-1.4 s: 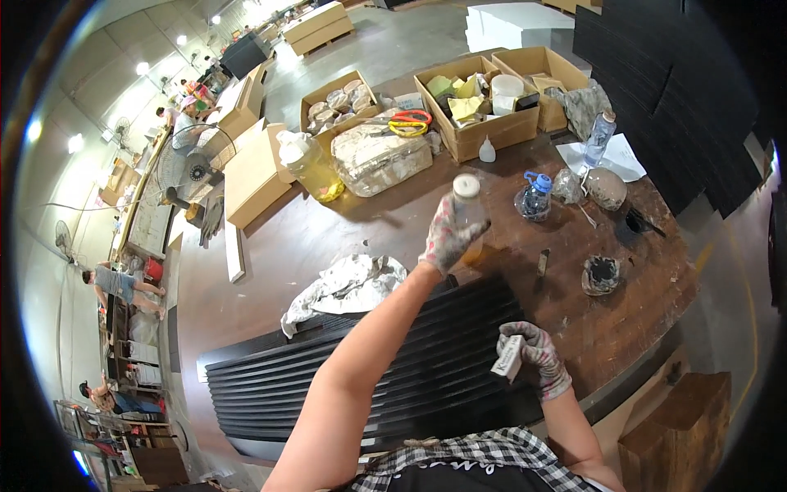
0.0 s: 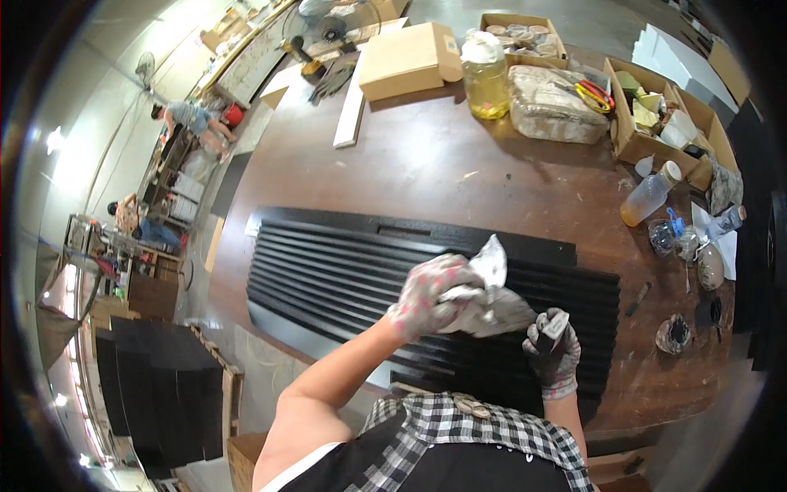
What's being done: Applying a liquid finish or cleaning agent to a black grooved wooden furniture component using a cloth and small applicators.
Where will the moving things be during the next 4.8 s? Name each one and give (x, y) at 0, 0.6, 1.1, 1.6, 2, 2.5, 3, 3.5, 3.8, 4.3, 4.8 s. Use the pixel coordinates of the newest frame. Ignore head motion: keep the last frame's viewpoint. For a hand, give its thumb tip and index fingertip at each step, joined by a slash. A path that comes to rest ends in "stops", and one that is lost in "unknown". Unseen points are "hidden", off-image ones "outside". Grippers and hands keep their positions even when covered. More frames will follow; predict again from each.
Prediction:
small black-and-white applicator block: (552, 330) (563, 317) (402, 253) (286, 214) (276, 215) (275, 216) (315, 225) (331, 230) (379, 234) (466, 245) (575, 268)
stained white cloth: (489, 299) (337, 313) (334, 337) (327, 346) (327, 344) (322, 343) (326, 348) (324, 348) (326, 349) (324, 348) (317, 343)
left hand: (472, 308)/(480, 286) (334, 323)/(324, 315) (325, 344)/(328, 332) (324, 354)/(330, 339) (328, 352)/(335, 342) (325, 351)/(331, 341) (323, 350)/(329, 343) (313, 350)/(318, 340) (315, 351)/(319, 341) (317, 352)/(315, 338) (311, 342)/(307, 330)
right hand: (575, 321)/(552, 311) (578, 309)/(559, 296) (404, 254)/(409, 236) (286, 218)/(286, 205) (276, 219)/(274, 208) (276, 219)/(274, 208) (319, 231)/(313, 218) (332, 234)/(330, 217) (376, 236)/(380, 234) (457, 241)/(469, 240) (564, 261)/(584, 263)

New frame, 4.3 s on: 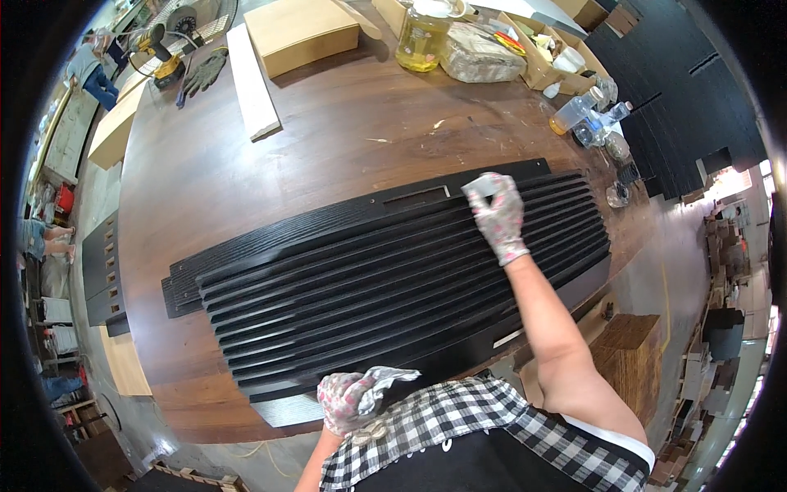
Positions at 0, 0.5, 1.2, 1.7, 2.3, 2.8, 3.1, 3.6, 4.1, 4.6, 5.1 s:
small black-and-white applicator block: (480, 188) (550, 177) (568, 176) (329, 237) (233, 251) (222, 275) (277, 261) (378, 231) (499, 200) (557, 186) (594, 182)
stained white cloth: (382, 383) (366, 385) (365, 387) (384, 390) (361, 391) (366, 390) (362, 394) (353, 397) (341, 397) (317, 402) (311, 405)
left hand: (380, 393)/(372, 380) (361, 390)/(348, 381) (366, 392)/(352, 382) (366, 401)/(370, 388) (355, 412)/(348, 392) (358, 408)/(355, 390) (348, 409)/(348, 392) (336, 407)/(339, 398) (335, 413)/(328, 396) (315, 404)/(300, 392) (304, 402)/(291, 391)
right hand: (470, 188)/(479, 183) (542, 174)/(553, 170) (562, 172)/(571, 171) (321, 240)/(328, 223) (225, 261)/(230, 243) (220, 285)/(217, 269) (274, 265)/(274, 255) (369, 234)/(378, 225) (490, 197)/(502, 193) (550, 185)/(557, 181) (589, 179)/(594, 179)

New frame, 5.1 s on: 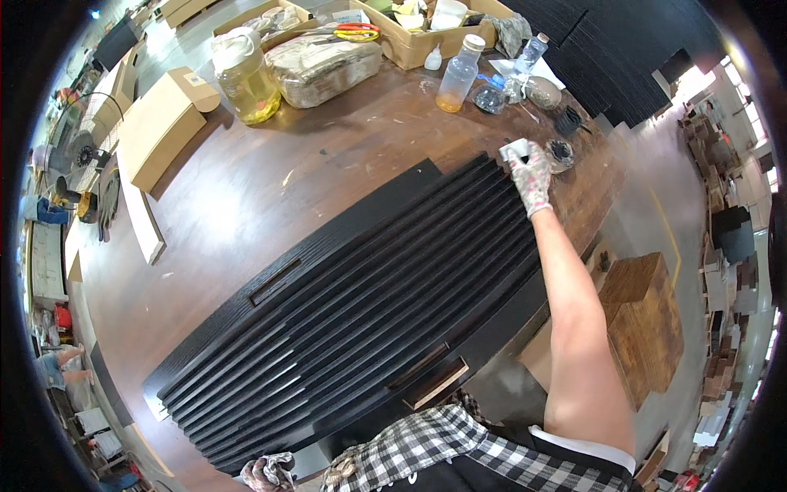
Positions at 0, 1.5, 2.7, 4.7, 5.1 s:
small black-and-white applicator block: (515, 151) (357, 264) (180, 394) (399, 250) (430, 223)
stained white cloth: (278, 466) (285, 457) (307, 446) (292, 454) (282, 458)
left hand: (270, 465)/(258, 458) (284, 460)/(269, 455) (307, 456)/(295, 446) (295, 462)/(278, 453) (280, 460)/(266, 455)
right hand: (506, 150)/(515, 146) (348, 270)/(359, 259) (184, 399)/(175, 390) (384, 250)/(395, 244) (421, 226)/(433, 216)

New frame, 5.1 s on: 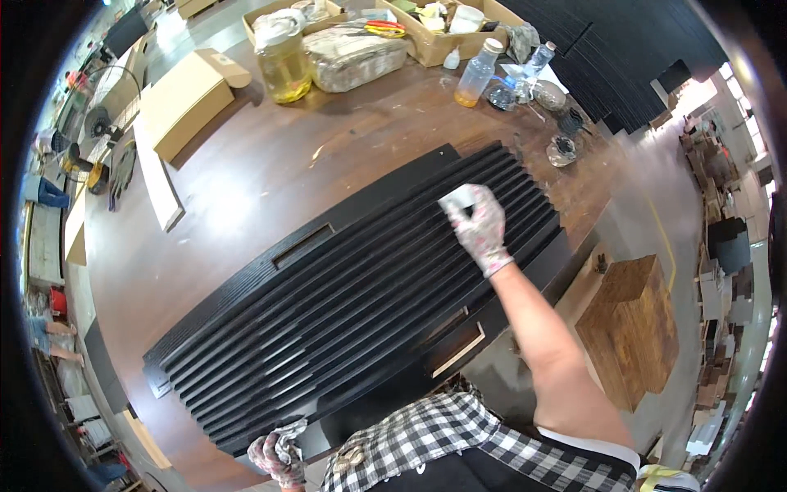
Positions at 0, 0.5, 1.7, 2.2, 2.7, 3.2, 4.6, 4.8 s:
small black-and-white applicator block: (456, 200) (523, 165) (228, 349) (189, 366) (210, 375) (287, 324) (527, 169) (547, 162)
stained white cloth: (289, 438) (286, 439) (317, 420) (325, 421) (323, 422) (320, 425) (288, 435) (288, 434)
left hand: (287, 440)/(272, 435) (281, 441)/(270, 434) (319, 438)/(296, 422) (321, 434)/(312, 422) (320, 436)/(309, 424) (314, 434)/(304, 426) (289, 439)/(271, 431) (286, 437)/(270, 432)
right hand: (449, 202)/(459, 194) (512, 162)/(523, 163) (229, 355)/(224, 344) (189, 377)/(186, 366) (214, 381)/(204, 371) (277, 329)/(278, 325) (517, 168)/(529, 168) (539, 158)/(549, 158)

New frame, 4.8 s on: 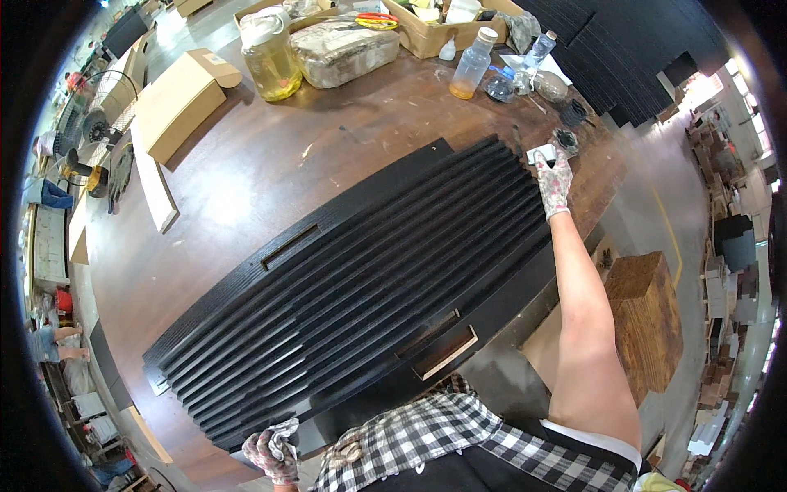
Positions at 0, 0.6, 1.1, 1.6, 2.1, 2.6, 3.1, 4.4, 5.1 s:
small black-and-white applicator block: (542, 155) (525, 165) (366, 270) (204, 373) (189, 397) (192, 399) (252, 354) (457, 222) (453, 223)
stained white cloth: (282, 434) (283, 436) (295, 428) (312, 423) (309, 427) (309, 430) (307, 426) (283, 431) (275, 437)
left hand: (280, 437)/(264, 432) (278, 441)/(262, 434) (293, 435)/(278, 426) (315, 440)/(296, 424) (311, 438)/(299, 426) (310, 439)/(298, 428) (303, 437)/(291, 425) (278, 435)/(266, 429) (269, 439)/(264, 435)
right hand: (534, 151)/(545, 151) (511, 165)/(524, 165) (358, 272)/(368, 261) (206, 378)/(198, 369) (194, 402)/(185, 396) (198, 401)/(186, 393) (255, 357)/(251, 347) (454, 219)/(463, 211) (451, 219)/(464, 210)

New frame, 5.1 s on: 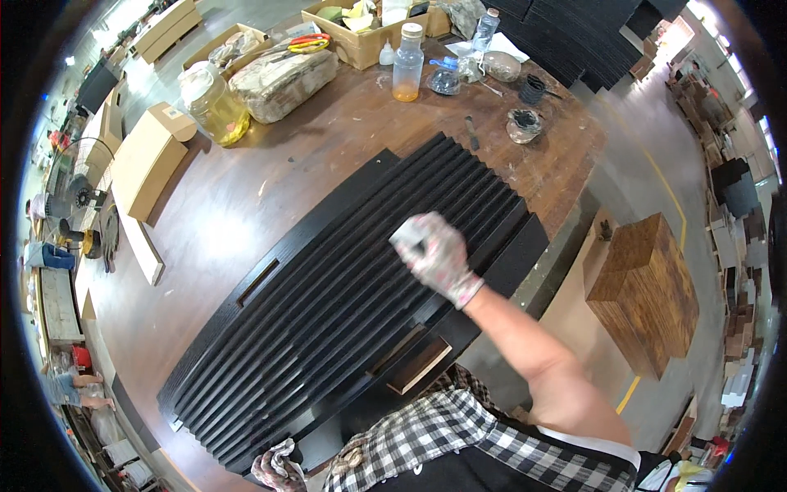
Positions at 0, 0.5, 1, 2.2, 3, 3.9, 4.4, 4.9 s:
small black-and-white applicator block: (408, 235) (494, 158) (294, 345) (508, 157) (497, 163) (489, 179) (497, 177) (491, 165)
stained white cloth: (282, 455) (285, 454) (296, 443) (282, 452) (277, 450) (453, 346) (483, 291) (510, 198)
left hand: (276, 457)/(272, 453) (281, 456)/(270, 454) (293, 451)/(278, 445) (279, 455)/(267, 452) (278, 453)/(263, 450) (431, 361)/(436, 345) (474, 284)/(471, 278) (501, 179)/(492, 157)
right hand: (406, 232)/(417, 220) (487, 157)/(499, 155) (292, 346)/(297, 333) (497, 159)/(509, 154) (488, 165)/(500, 158) (485, 182)/(497, 165) (509, 168)/(490, 167) (526, 152)/(511, 153)

